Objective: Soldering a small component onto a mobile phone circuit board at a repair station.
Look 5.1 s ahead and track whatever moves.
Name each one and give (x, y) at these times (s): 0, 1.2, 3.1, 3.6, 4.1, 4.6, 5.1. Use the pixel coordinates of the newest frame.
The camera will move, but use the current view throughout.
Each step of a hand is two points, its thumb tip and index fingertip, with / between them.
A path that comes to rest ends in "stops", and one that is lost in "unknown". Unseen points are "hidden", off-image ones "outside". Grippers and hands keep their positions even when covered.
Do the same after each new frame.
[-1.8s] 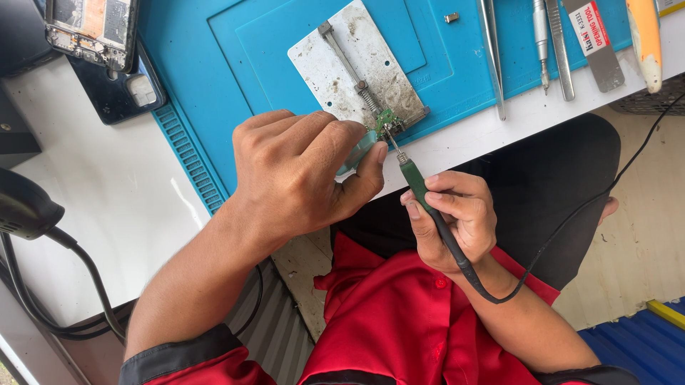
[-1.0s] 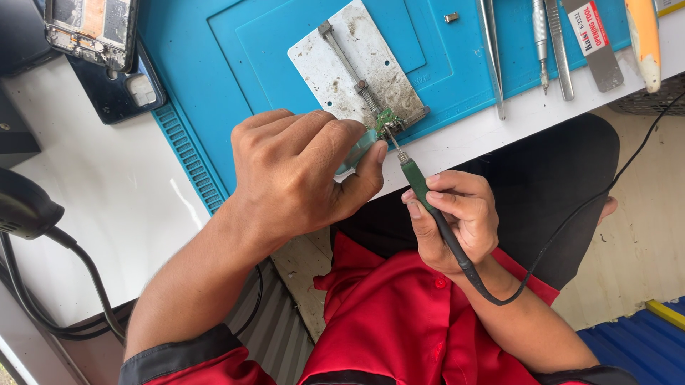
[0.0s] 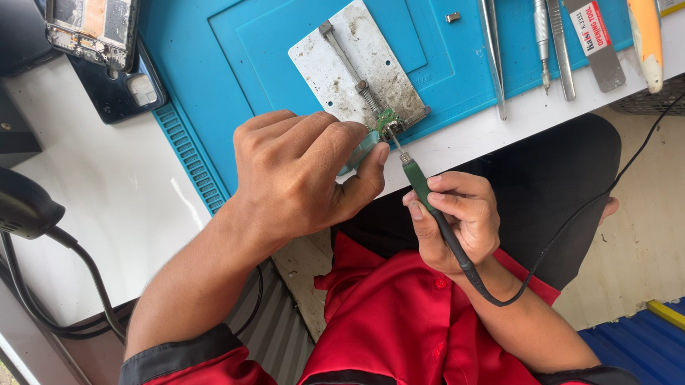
green and black soldering iron: (422, 191) (444, 200) outside outside outside outside outside
light blue spool of copper solder wick: (362, 151) (339, 132) hidden hidden (511, 199) (492, 211) (468, 228)
black and green scissors: hidden hidden hidden hidden (639, 162) (530, 181) (567, 138)
left hand: (384, 142)/(357, 144) (368, 126)/(358, 121) unknown
right hand: (416, 201)/(436, 199) (442, 214)/(459, 210) outside outside (677, 170)/outside (579, 174)/(608, 146) (607, 167)/(647, 157)

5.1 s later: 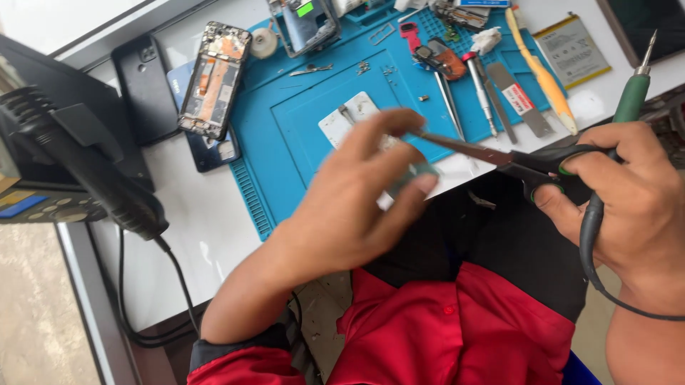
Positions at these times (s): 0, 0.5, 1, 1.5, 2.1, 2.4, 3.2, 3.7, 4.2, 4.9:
green and black soldering iron: (626, 115) (584, 210) (580, 212) (580, 210) (600, 207) (589, 151) (633, 151) (620, 231) (632, 145) (554, 125)
light blue spool of copper solder wick: (411, 180) (394, 144) (425, 157) (423, 155) (414, 161) hidden hidden (213, 227) (208, 227) (413, 159)
black and green scissors: (512, 163) (509, 173) (503, 178) (504, 173) (530, 165) (489, 195) (331, 150) (224, 203) (221, 213) (239, 198)
left hand: (430, 183)/(420, 173) (404, 155)/(400, 126) (430, 172)/(426, 145) (428, 170)/(424, 146) (422, 172)/(421, 152) (475, 225)/(451, 206) (329, 178)/(321, 187) (208, 218)/(206, 244) (210, 195)/(208, 206) (428, 178)/(433, 150)
right hand: (543, 180)/(566, 169) (520, 219)/(546, 211) (516, 222)/(550, 217) (516, 219)/(549, 214) (532, 202)/(569, 208) (531, 212)/(546, 201) (558, 203)/(564, 180) (559, 194)/(560, 177) (565, 193)/(565, 174) (566, 168)/(543, 142)

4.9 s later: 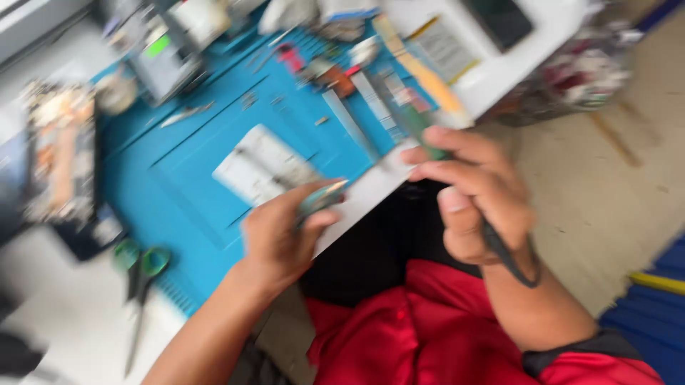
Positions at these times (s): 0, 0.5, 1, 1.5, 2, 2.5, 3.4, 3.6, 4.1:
green and black soldering iron: (435, 151) (368, 164) (379, 162) (373, 176) (386, 173) (386, 174) (388, 186) (385, 186) (383, 189)
light blue spool of copper solder wick: (318, 200) (336, 217) (327, 224) (326, 226) (329, 225) (322, 236) (322, 239) stops
left hand: (338, 218)/(337, 183) (353, 232)/(339, 201) (340, 224)/(335, 208) (339, 224)/(338, 208) (339, 222)/(337, 210) (352, 225)/(347, 211) (356, 237)/(362, 225) (353, 234)/(364, 215) (353, 239)/(365, 216)
right hand: (455, 194)/(430, 167) (355, 212)/(348, 190) (368, 202)/(368, 192) (365, 212)/(368, 207) (374, 204)/(379, 203) (374, 203)/(376, 200) (373, 216)/(372, 206) (370, 215)/(369, 205) (365, 211)/(364, 204)

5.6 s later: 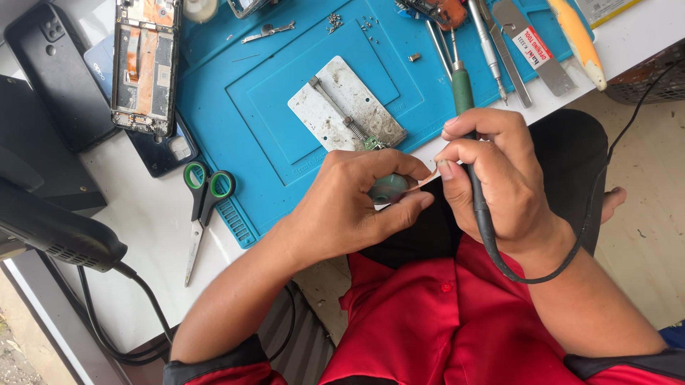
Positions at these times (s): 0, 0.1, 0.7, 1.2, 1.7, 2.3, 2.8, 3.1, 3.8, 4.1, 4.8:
green and black soldering iron: (470, 137) (474, 130) (459, 130) (437, 195) (427, 197) stops
light blue spool of copper solder wick: (387, 189) (384, 191) (319, 172) (338, 179) stops
left hand: (426, 197)/(426, 179) (419, 196)/(418, 178) (334, 155)/(333, 155) (347, 162)/(349, 163) (354, 159)/(353, 161) (350, 156)/(351, 156) (352, 159)/(353, 158) (350, 159)/(352, 158) (349, 157)/(352, 160) stops
right hand: (447, 161)/(445, 152) (452, 158)/(449, 150) (453, 177)/(458, 141) (438, 206)/(451, 199) (429, 209)/(440, 202) (422, 212)/(435, 205) (422, 212)/(436, 205) (422, 213)/(435, 205) stops

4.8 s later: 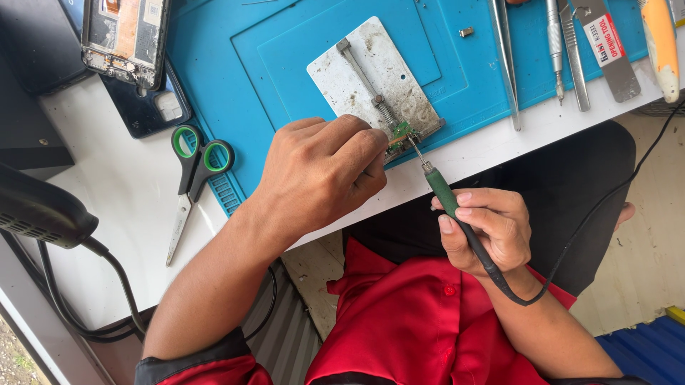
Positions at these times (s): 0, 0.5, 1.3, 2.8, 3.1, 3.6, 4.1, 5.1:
left hand: (375, 140)/(377, 147) (375, 143)/(379, 152) (369, 153)/(383, 144) stops

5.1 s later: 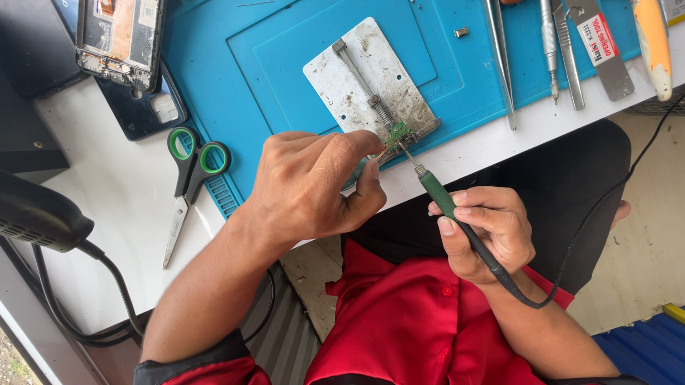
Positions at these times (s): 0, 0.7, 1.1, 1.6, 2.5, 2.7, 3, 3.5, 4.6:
light blue spool of copper solder wick: (354, 175) (353, 178) (353, 179) (351, 178) (346, 177) (346, 177) (349, 182) (353, 178) (326, 176)
left hand: (366, 157)/(373, 151) (362, 159)/(372, 155) (361, 160)/(371, 159) (360, 158)/(370, 157) (356, 152)/(365, 153) (356, 152)/(366, 154) (358, 158)/(368, 159) (366, 161)/(369, 158) (341, 172)/(337, 163)

